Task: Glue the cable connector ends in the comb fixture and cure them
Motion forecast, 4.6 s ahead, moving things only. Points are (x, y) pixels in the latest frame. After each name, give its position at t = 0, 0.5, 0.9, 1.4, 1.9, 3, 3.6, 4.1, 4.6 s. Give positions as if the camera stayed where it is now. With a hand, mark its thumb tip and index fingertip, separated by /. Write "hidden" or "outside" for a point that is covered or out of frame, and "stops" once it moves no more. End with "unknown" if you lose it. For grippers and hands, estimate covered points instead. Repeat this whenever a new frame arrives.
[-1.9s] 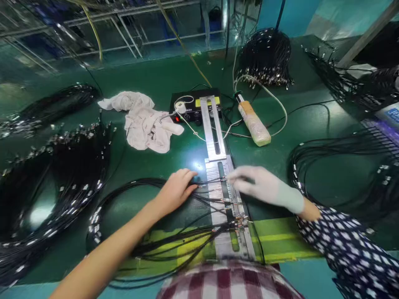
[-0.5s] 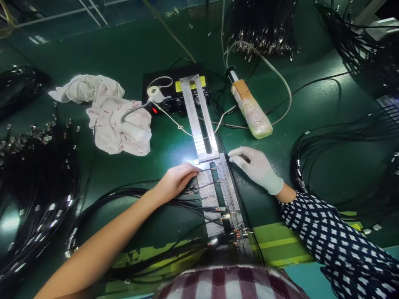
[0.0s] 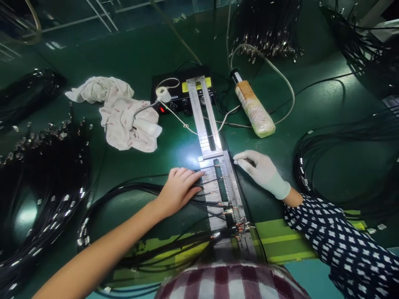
bunch of black cables with metal connectors: (140, 216) (139, 212) (141, 209) (140, 220) (142, 223) (146, 213) (143, 226) (143, 222) (148, 217)
left hand: (199, 185)/(204, 174) (187, 174)/(200, 171) (189, 174)/(204, 171) (186, 184)/(191, 177) (181, 186)/(180, 189) (203, 178)/(212, 173) (187, 190)/(187, 191) (209, 182)/(216, 178) (208, 181)/(216, 177)
right hand: (239, 158)/(233, 158) (239, 162)/(234, 162) (239, 161)/(234, 161) (240, 165)/(234, 166) (239, 169)/(234, 170) (238, 169)/(233, 170) (242, 177)/(237, 177) stops

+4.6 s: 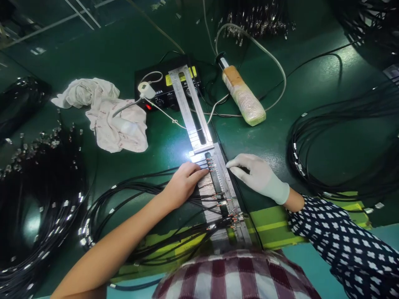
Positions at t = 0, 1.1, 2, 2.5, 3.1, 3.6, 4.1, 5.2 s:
bunch of black cables with metal connectors: (140, 216) (138, 232) (136, 226) (138, 220) (140, 218) (139, 230) (139, 232) (139, 227)
left hand: (200, 176)/(209, 171) (185, 216)/(191, 211) (190, 187)/(194, 185) (197, 183)/(204, 177) (192, 187)/(202, 177) (183, 211)/(185, 213) (168, 213)/(176, 208) (188, 190)/(196, 183)

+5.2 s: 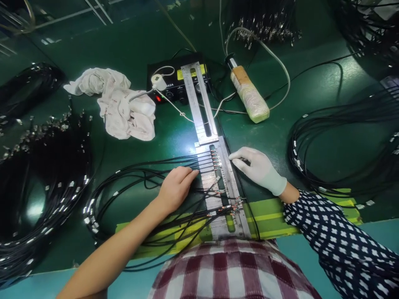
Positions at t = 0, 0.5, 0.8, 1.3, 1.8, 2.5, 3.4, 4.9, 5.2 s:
bunch of black cables with metal connectors: (145, 206) (146, 201) (146, 207) (144, 215) (144, 213) (146, 213) (146, 209) stops
left hand: (192, 177)/(200, 172) (194, 179)/(204, 172) (191, 182)/(202, 172) (184, 206)/(190, 204) (195, 197)/(201, 189) (201, 191)/(212, 169) (198, 181)/(207, 175) (200, 183)/(209, 179) (203, 184)/(210, 178)
right hand: (235, 159)/(230, 161) (235, 159)/(230, 161) (231, 162)/(225, 161) (229, 233)/(222, 227) (237, 167)/(231, 166) stops

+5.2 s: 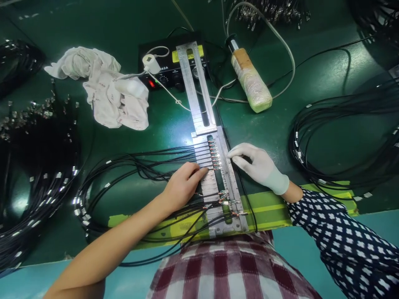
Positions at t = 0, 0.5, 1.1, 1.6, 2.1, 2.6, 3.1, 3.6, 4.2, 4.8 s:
bunch of black cables with metal connectors: (139, 199) (143, 194) (133, 216) (137, 209) (135, 207) (141, 199) (143, 194) (149, 186) (150, 186) (138, 210)
left hand: (200, 176)/(207, 170) (201, 176)/(209, 171) (207, 173)/(216, 166) (181, 190)/(183, 189) (205, 180)/(209, 178) (205, 179)/(210, 175) (205, 179)/(213, 174) (205, 183)/(216, 174) (201, 185)/(212, 174) (200, 194)/(213, 179)

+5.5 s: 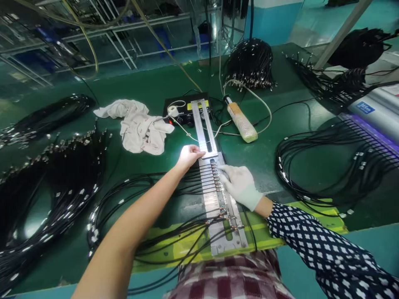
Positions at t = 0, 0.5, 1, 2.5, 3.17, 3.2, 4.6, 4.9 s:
metal comb fixture with hinged lid: (212, 163) (213, 153) (211, 153) stops
bunch of black cables with metal connectors: (145, 223) (145, 223) (148, 205) (168, 166) (173, 161) (173, 161) (177, 160) (174, 162)
left hand: (207, 150)/(202, 152) (202, 154)/(199, 149) (176, 230)/(179, 219) (199, 192)/(207, 189) (200, 184)/(209, 180) (200, 185)/(209, 180) (202, 182)/(211, 180) (198, 189)/(210, 179)
right hand: (221, 173)/(219, 168) (221, 161)/(219, 158) (223, 165)/(219, 158) (234, 164)/(229, 156) (233, 165)/(227, 159) stops

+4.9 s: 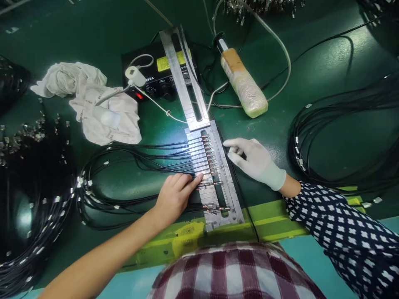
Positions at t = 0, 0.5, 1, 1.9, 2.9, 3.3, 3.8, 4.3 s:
bunch of black cables with metal connectors: (136, 179) (133, 188) (130, 188) (135, 182) (133, 187) stops
left hand: (190, 187)/(204, 174) (192, 200)/(192, 201) (194, 187)/(203, 181) (194, 195)/(204, 180) (188, 210)/(194, 207) (191, 208)/(190, 213) (200, 187)/(208, 184) (202, 185)/(209, 184)
right hand: (231, 153)/(223, 146) (234, 156)/(225, 151) (234, 162)/(225, 158) (232, 163)/(224, 160) stops

